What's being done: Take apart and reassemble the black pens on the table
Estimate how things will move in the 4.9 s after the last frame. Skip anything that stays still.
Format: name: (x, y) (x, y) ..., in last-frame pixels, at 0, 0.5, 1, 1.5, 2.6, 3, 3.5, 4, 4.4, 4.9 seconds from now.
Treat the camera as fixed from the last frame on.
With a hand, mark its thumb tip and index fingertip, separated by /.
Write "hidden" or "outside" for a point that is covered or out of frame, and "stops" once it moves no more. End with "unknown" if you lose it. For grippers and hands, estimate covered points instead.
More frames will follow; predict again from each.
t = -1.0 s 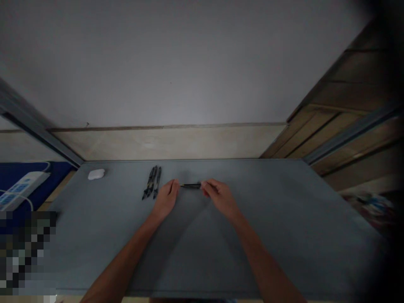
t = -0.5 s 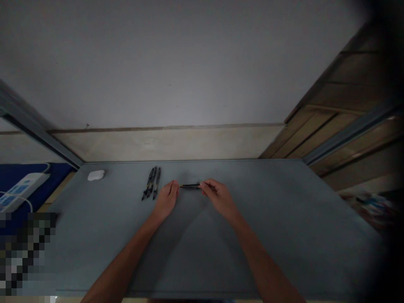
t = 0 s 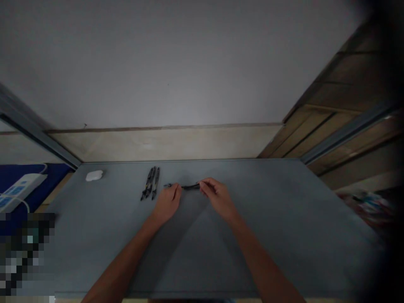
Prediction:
black pen: hidden hidden hidden (182, 195) (191, 195) (190, 194) (189, 196) (191, 196) (191, 196) (177, 192)
left hand: (181, 186)/(181, 195) (190, 197)/(189, 199) (189, 194)/(184, 196) (187, 192)/(183, 195) (192, 199)/(189, 193) (190, 196)/(188, 197) (191, 198)/(191, 193) (193, 201)/(192, 194) (190, 198)/(189, 195) (177, 182)/(180, 183)
right hand: (201, 183)/(199, 186) (191, 193)/(195, 204) (201, 185)/(201, 184) (201, 185)/(201, 182) (191, 194)/(190, 198) (192, 191)/(193, 199) (192, 190)/(197, 203) (192, 189)/(194, 201) (191, 190)/(196, 202) (189, 194)/(185, 193)

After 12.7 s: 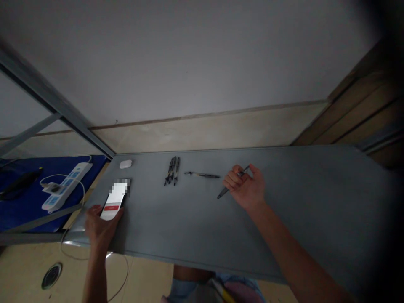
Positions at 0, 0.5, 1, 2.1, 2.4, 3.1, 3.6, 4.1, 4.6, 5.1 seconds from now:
black pen: (233, 183) (233, 183) (230, 181) (230, 182) (234, 180) (232, 180) (228, 180) (224, 184) (217, 180) (192, 173)
right hand: (250, 163)/(243, 172) (249, 166)/(245, 175) (245, 165)/(243, 174) (247, 164)/(244, 174) (252, 165)/(248, 173) (250, 165)/(246, 175) (247, 165)/(246, 176) (241, 165)/(238, 179) (241, 163)/(231, 169) (205, 186)/(204, 194)

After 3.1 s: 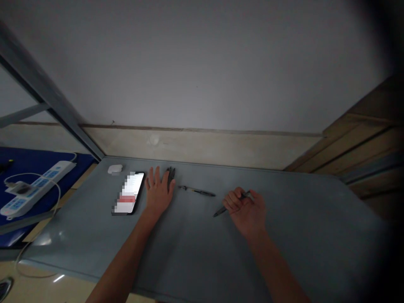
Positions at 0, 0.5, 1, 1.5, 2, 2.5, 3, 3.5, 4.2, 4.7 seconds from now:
black pen: (231, 205) (227, 205) (222, 207) (215, 202) (189, 191) (177, 179) (176, 179) hidden hidden (174, 184)
left hand: (173, 181)/(168, 171) (195, 199)/(197, 190) (214, 222)/(208, 222) (207, 209)/(206, 212) (183, 183)/(189, 186) (182, 183)/(180, 182) (179, 180)/(176, 177) (189, 187)/(189, 179) (170, 176)/(167, 164) (162, 175)/(157, 167)
right hand: (249, 188)/(244, 199) (246, 189)/(244, 201) (241, 188)/(236, 203) (240, 186)/(230, 191) (200, 206)/(198, 215) (201, 205)/(200, 210) (206, 199)/(209, 210) (208, 199)/(206, 192) (207, 200)/(202, 196) (209, 199)/(203, 195)

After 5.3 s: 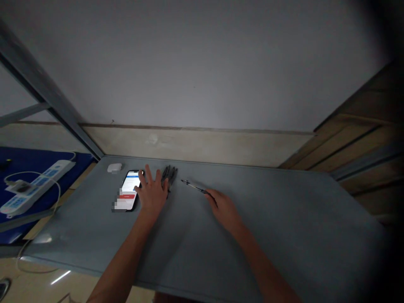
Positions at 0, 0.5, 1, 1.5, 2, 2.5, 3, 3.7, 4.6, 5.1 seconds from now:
black pen: (198, 188) (198, 187) (196, 195) (198, 200) (200, 200) (199, 199) (200, 199) (200, 199) (199, 197) (197, 195)
left hand: (167, 180)/(161, 170) (166, 177)/(159, 170) (194, 197)/(190, 197) (195, 201)/(192, 199) (195, 204)/(193, 202) (197, 202)/(193, 200) (198, 202)/(195, 200) (198, 203)/(197, 200) (199, 200)/(196, 199) (196, 196)/(186, 203)
right hand: (207, 195)/(202, 191) (207, 195)/(202, 191) (206, 196)/(198, 193) (201, 202)/(197, 202) (202, 203)/(199, 205) (204, 200)/(201, 197) (203, 201)/(202, 198) (204, 197)/(200, 202) (206, 197)/(199, 196) (213, 191)/(208, 189)

